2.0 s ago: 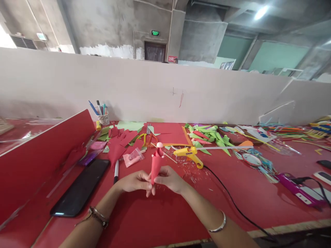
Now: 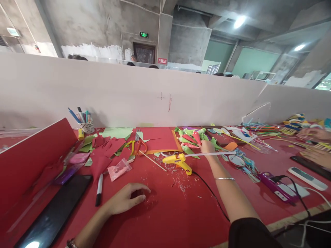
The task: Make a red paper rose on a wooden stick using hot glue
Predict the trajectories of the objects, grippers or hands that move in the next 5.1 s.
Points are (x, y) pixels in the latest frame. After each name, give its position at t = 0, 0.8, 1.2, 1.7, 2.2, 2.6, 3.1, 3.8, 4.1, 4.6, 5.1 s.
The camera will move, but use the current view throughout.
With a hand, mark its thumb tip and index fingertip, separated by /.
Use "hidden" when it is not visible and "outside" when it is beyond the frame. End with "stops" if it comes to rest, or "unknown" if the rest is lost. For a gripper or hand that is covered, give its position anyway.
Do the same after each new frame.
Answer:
red paper sheet: (157, 139) (157, 139) (157, 139) (157, 139) (154, 140) (155, 140) (151, 136) (161, 181) (148, 189) (146, 218) (145, 215)
left hand: (147, 196)/(151, 193) (147, 198)/(152, 196) (147, 198)/(151, 197) (145, 199)/(151, 198) stops

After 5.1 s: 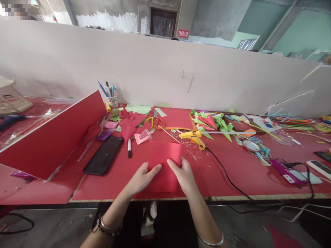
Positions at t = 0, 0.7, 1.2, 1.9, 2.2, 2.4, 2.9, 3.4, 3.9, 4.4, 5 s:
red paper sheet: (164, 167) (168, 167) (174, 170) (173, 172) (172, 173) (167, 177) (163, 182) (163, 181) (164, 180) (165, 177) (166, 175)
left hand: (162, 165)/(163, 170) (166, 164)/(166, 173) (109, 155)/(108, 146) (95, 163)/(83, 153) (95, 159)/(82, 150) (120, 158)/(120, 148) (159, 169)/(162, 168) (160, 170)/(162, 171) (161, 171)/(163, 170) (163, 187)/(166, 194) (163, 183)/(162, 199)
right hand: (169, 160)/(167, 159) (172, 159)/(171, 159) (184, 156)/(180, 159) (181, 159)/(178, 161) (181, 160)/(177, 162) (176, 162)/(172, 165) (171, 164)/(167, 168) (172, 164)/(169, 171) (172, 164)/(169, 169) (174, 162)/(172, 169) (176, 161)/(178, 172)

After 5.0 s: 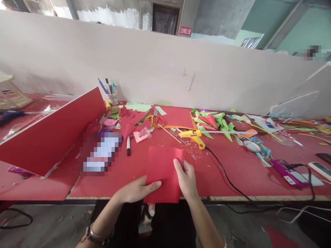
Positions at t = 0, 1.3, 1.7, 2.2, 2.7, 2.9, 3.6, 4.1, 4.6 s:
red paper sheet: (164, 174) (158, 172) (154, 169) (159, 177) (156, 190) (159, 191) (169, 183) (166, 186) (163, 181)
left hand: (161, 182)/(159, 198) (158, 180)/(152, 201) (153, 176)/(149, 197) (141, 161)/(136, 143) (154, 171)/(152, 177) (143, 166)/(141, 173) (152, 171)/(147, 177) (154, 170)/(143, 179) (151, 168)/(140, 177)
right hand: (175, 160)/(176, 171) (171, 167)/(171, 179) (170, 169)/(171, 183) (168, 170)/(179, 181) (162, 175)/(167, 182) (167, 172)/(178, 180) (166, 169)/(169, 173) (170, 165)/(170, 170) (185, 155)/(185, 159)

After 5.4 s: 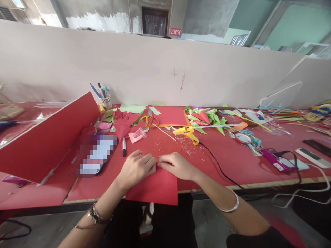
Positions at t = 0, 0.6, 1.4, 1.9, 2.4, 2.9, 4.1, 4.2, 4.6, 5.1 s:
red paper sheet: (154, 185) (159, 178) (157, 179) (155, 175) (153, 173) (154, 156) (152, 184) (152, 183) (158, 185) (160, 185)
left hand: (152, 160)/(150, 165) (142, 160)/(145, 160) (146, 165)/(137, 175) (143, 159)/(140, 164) (140, 155)/(139, 161) (144, 163)/(143, 168) (155, 164)/(150, 167) (156, 164)/(149, 167) (156, 165)/(150, 167) (156, 167)/(153, 168)
right hand: (159, 164)/(162, 170) (168, 162)/(170, 168) (171, 159)/(171, 164) (160, 160)/(161, 162) (161, 157)/(163, 164) (171, 147)/(170, 152) (149, 175)/(152, 164) (149, 174)/(151, 164) (151, 173)/(153, 166) (153, 175)/(153, 168)

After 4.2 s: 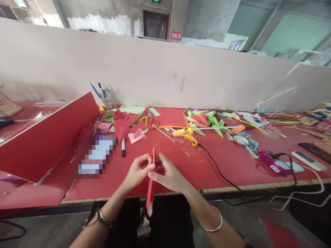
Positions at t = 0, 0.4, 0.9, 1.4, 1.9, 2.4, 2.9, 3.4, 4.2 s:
red paper sheet: (151, 183) (158, 185) (160, 185) (161, 175) (161, 171) (162, 169) (162, 169) (166, 169) (175, 170)
left hand: (155, 164)/(148, 168) (156, 165)/(149, 167) (155, 168)/(153, 168) (150, 163)/(152, 165) (135, 164)/(137, 161) (155, 161)/(157, 153) (156, 159)/(158, 150) (157, 159)/(159, 150) (158, 167)/(161, 157)
right hand: (148, 174)/(150, 164) (151, 173)/(152, 167) (152, 176)/(153, 168) (164, 161)/(166, 166) (180, 156)/(180, 153) (180, 160)/(179, 159) (181, 165)/(176, 165) (183, 167)/(179, 169) (188, 170)/(184, 171)

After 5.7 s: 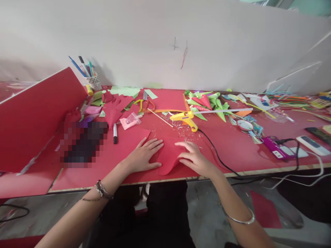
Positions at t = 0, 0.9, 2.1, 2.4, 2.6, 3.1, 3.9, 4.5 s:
left hand: (161, 165)/(165, 144) (163, 164)/(163, 139) (163, 153)/(163, 139) (163, 157)/(163, 138) (163, 161)/(163, 139) (164, 168)/(163, 139) stops
right hand: (180, 159)/(178, 162) (165, 147)/(169, 149) stops

